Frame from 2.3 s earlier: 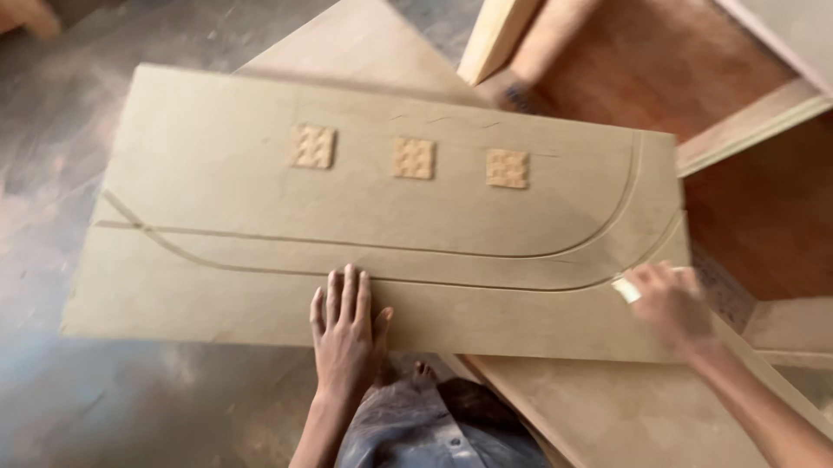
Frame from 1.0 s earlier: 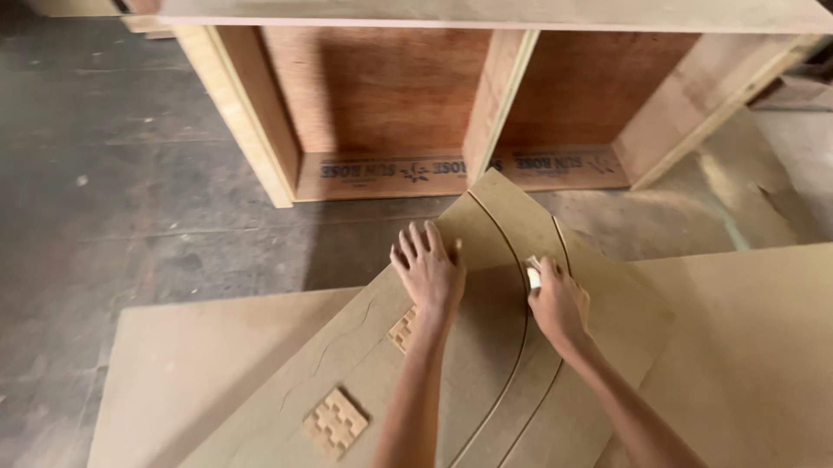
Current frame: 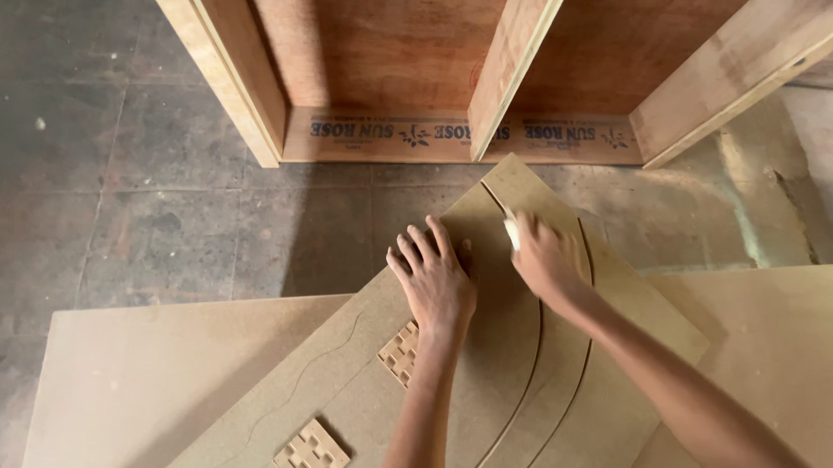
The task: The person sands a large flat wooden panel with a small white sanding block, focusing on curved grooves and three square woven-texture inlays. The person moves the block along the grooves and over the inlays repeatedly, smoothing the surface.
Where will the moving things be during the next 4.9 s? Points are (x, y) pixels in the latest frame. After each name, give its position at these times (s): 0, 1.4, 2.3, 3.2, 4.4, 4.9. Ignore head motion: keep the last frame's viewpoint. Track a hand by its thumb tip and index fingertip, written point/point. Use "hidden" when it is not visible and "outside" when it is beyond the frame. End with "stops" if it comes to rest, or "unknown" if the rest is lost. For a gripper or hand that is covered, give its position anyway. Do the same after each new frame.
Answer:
small folded sanding pad: (513, 226) (541, 273) (547, 314) (534, 249) (505, 206) (552, 315)
left hand: (462, 238)/(424, 213) (456, 240)/(416, 213) (457, 235)/(417, 208) stops
right hand: (517, 238)/(519, 214) (533, 296)/(537, 268) (538, 330)/(545, 305) (543, 270)/(543, 246) (506, 211)/(508, 195) (553, 327)/(557, 291)

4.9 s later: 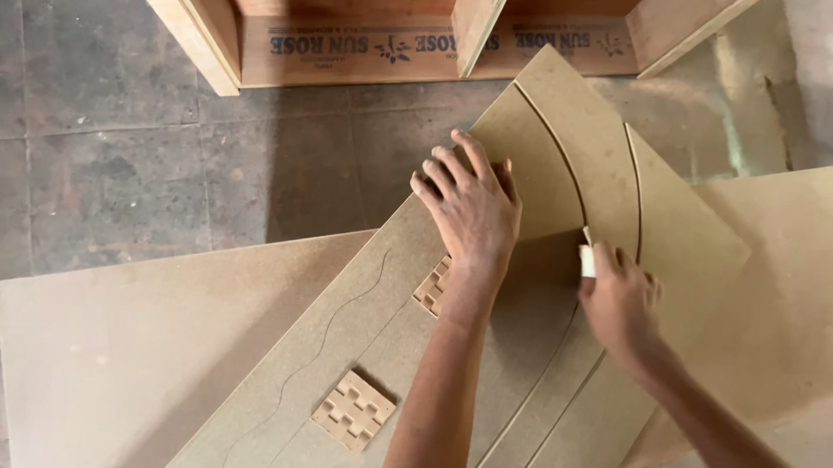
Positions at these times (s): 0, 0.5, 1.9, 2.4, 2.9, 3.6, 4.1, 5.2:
small folded sanding pad: (588, 250) (591, 224) (524, 62) (590, 223) (572, 328) (569, 333) (592, 225) (567, 121)
left hand: (500, 160)/(452, 132) (501, 164)/(451, 132) (504, 152)/(454, 124) (500, 158)/(448, 129) (501, 160)/(451, 128) (501, 162)/(452, 129) (501, 156)/(448, 119) (510, 142)/(455, 111)
right hand: (589, 262)/(595, 225) (595, 236)/(593, 209) (542, 86)/(530, 67) (583, 255)/(594, 226) (568, 350)/(580, 331) (562, 351)/(580, 328) (590, 248)/(599, 220) (581, 129)/(571, 115)

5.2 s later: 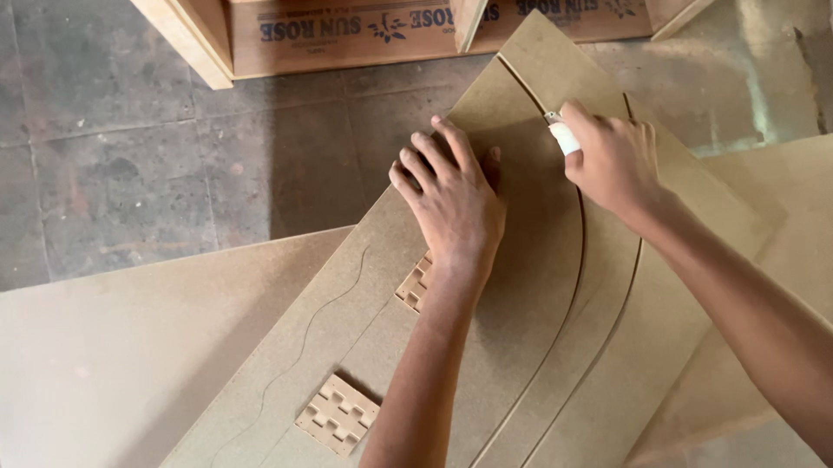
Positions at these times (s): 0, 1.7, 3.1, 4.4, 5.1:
small folded sanding pad: (558, 127) (504, 79) (568, 392) (583, 424) outside
left hand: (495, 153)/(436, 122) (488, 161)/(447, 135) outside outside outside
right hand: (574, 135)/(563, 121) (522, 74)/(499, 60) (595, 383)/(563, 398) (563, 418)/(557, 429) outside

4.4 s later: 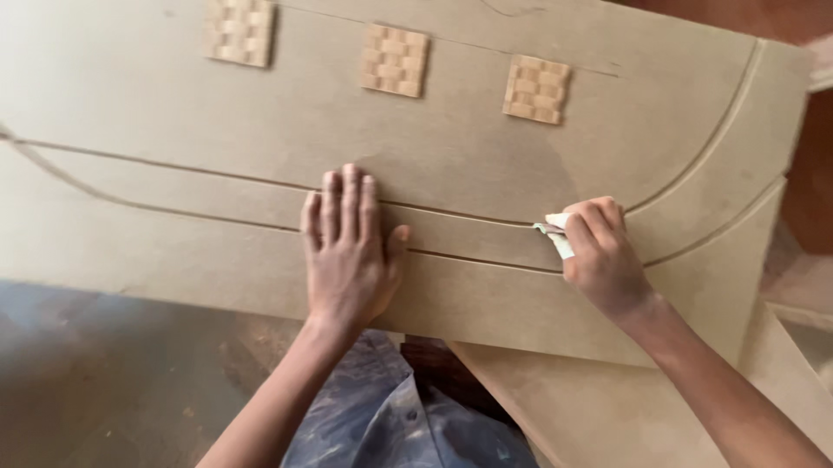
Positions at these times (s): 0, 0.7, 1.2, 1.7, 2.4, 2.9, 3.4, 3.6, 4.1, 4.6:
small folded sanding pad: (552, 233) (433, 209) (501, 213) (312, 178) (171, 131) (113, 119) (57, 133) (64, 128) (42, 141) (60, 137)
left hand: (403, 218)/(365, 165) (390, 218)/(360, 169) (361, 213)/(331, 173) (245, 226)/(207, 189) outside outside outside outside outside outside
right hand: (543, 219)/(539, 210) (443, 210)/(441, 197) (515, 219)/(515, 210) (327, 178)/(324, 166) (174, 124)/(180, 128) (115, 115)/(111, 108) (59, 127)/(64, 126) (69, 128)/(76, 130) (36, 125)/(29, 118) (77, 132)/(71, 136)

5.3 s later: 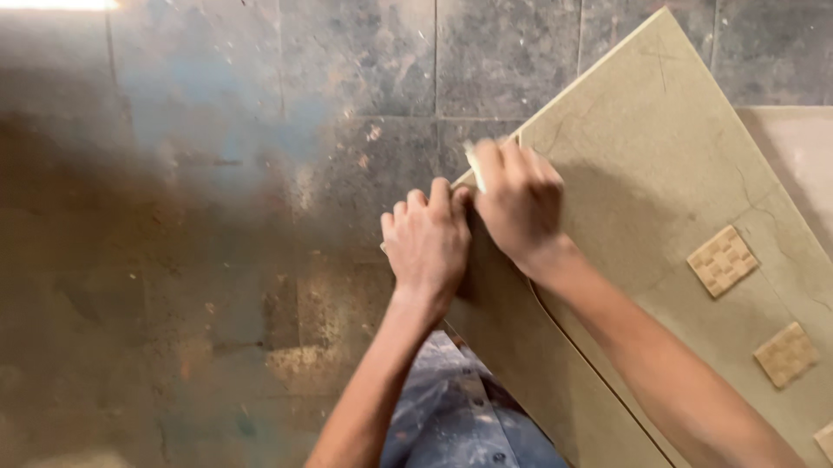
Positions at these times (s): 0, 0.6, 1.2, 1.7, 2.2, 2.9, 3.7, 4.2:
small folded sanding pad: (476, 159) (525, 226) (655, 372) (729, 412) (737, 426) (750, 458) outside (746, 446)
left hand: (463, 192)/(447, 202) (463, 193)/(444, 205) (475, 212)/(444, 187) (506, 225)/(469, 188) (721, 413)/(729, 374) outside/(754, 440) outside/(736, 453) (582, 329)/(569, 284)
right hand: (489, 166)/(492, 167) (541, 237)/(542, 243) (664, 394)/(667, 374) (725, 430)/(733, 409) (737, 440)/(745, 425) outside/(759, 462) outside outside/(757, 447)

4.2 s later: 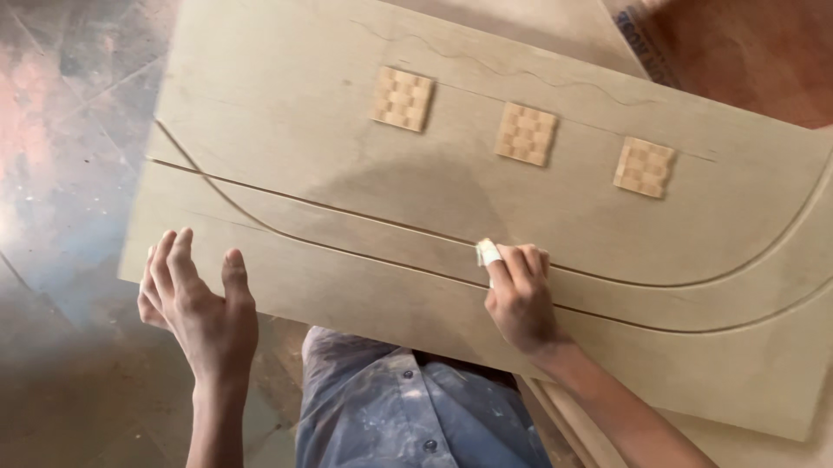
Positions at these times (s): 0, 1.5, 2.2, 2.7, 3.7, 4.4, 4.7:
small folded sanding pad: (485, 254) (405, 220) (471, 235) (290, 192) (192, 165) (201, 158) (167, 156)
left hand: (238, 259)/(188, 234) (154, 191)/(178, 186) (170, 199)/(178, 189) (159, 189)/(184, 181) (153, 183)/(174, 173) (149, 186)/(163, 173) (150, 180)/(163, 172)
right hand: (501, 273)/(488, 249) (409, 244)/(407, 216) (483, 246)/(468, 222) (314, 210)/(293, 183) (199, 170)/(183, 153) (213, 169)/(201, 153) (169, 155)/(166, 144)

